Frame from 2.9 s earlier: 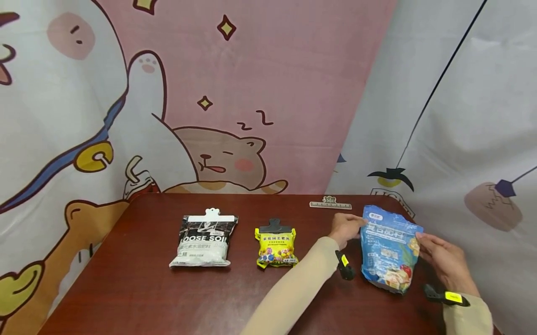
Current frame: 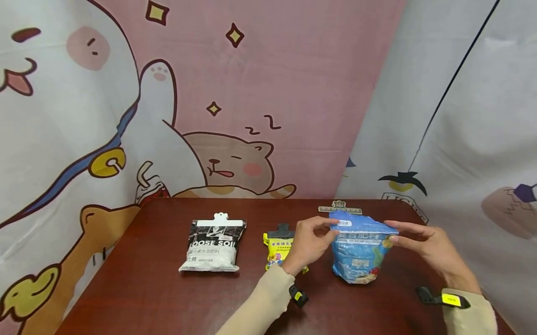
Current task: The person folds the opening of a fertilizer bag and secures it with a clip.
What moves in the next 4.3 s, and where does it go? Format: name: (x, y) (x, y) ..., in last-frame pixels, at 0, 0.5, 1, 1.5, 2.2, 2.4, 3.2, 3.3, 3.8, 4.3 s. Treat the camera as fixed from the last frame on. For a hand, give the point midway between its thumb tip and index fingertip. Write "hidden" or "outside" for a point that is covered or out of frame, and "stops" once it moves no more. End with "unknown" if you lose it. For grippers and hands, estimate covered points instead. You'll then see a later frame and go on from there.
blue fertilizer bag: (360, 250) (359, 254) (360, 256) stops
left hand: (346, 228) (346, 233) (348, 236) (363, 237) (366, 241) (365, 240) (361, 239) (360, 240) (355, 239) (352, 240)
right hand: (396, 230) (394, 233) (390, 232) (376, 234) (368, 239) (368, 238) (371, 237) (373, 237) (378, 238) (380, 237)

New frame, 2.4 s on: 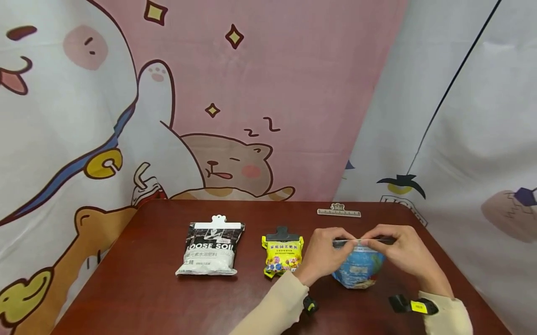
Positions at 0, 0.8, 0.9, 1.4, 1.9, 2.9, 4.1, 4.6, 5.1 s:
left hand: (364, 243) (360, 242) (359, 243) (354, 242) (351, 243) (346, 237) (343, 239) stops
right hand: (368, 241) (371, 240) (372, 240) (378, 241) (380, 240) (390, 237) (388, 236) (386, 219) (375, 211)

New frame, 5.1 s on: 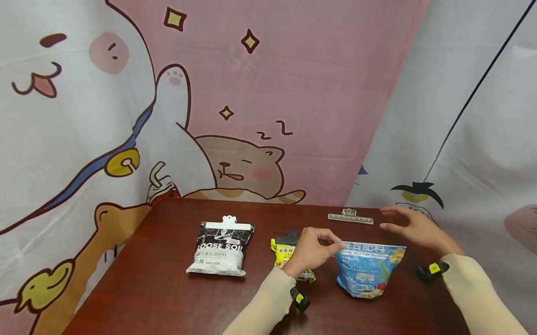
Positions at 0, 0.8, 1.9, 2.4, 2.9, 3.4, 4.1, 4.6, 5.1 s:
piano-key patterned clip: (350, 217) (350, 217) (348, 218) (349, 219) (351, 219) (357, 216) (365, 215) (374, 214) (383, 215)
right hand: (388, 219) (374, 217) (355, 214) (357, 216) (359, 218) (364, 213) (373, 211) (384, 207) (392, 208)

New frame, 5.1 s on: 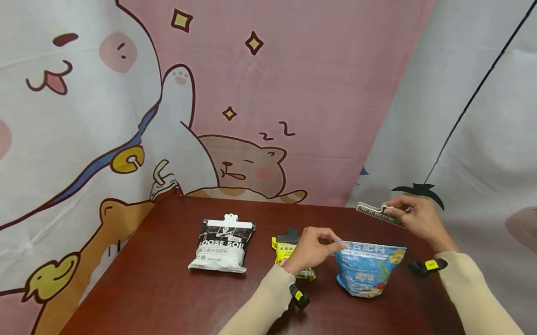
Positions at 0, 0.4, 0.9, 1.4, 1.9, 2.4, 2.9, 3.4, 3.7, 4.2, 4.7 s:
piano-key patterned clip: (381, 214) (379, 219) (381, 221) (381, 227) (382, 235) (377, 242) (371, 244) (365, 245) stops
right hand: (392, 208) (389, 214) (396, 216) (397, 223) (396, 230) (390, 237) (382, 239) (375, 240) stops

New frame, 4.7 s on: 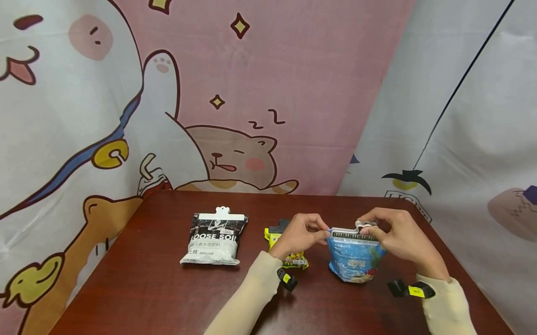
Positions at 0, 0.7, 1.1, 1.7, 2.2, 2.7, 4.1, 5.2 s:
piano-key patterned clip: (356, 234) (357, 233) (363, 233) (364, 234) (364, 233) (360, 227) (349, 219) (343, 228)
left hand: (336, 236) (340, 236) (340, 236) (340, 235) (341, 235) (338, 232) (332, 223) (326, 229)
right hand: (365, 228) (364, 229) (376, 215) (400, 229) (398, 237) (391, 229) (378, 222) (371, 230)

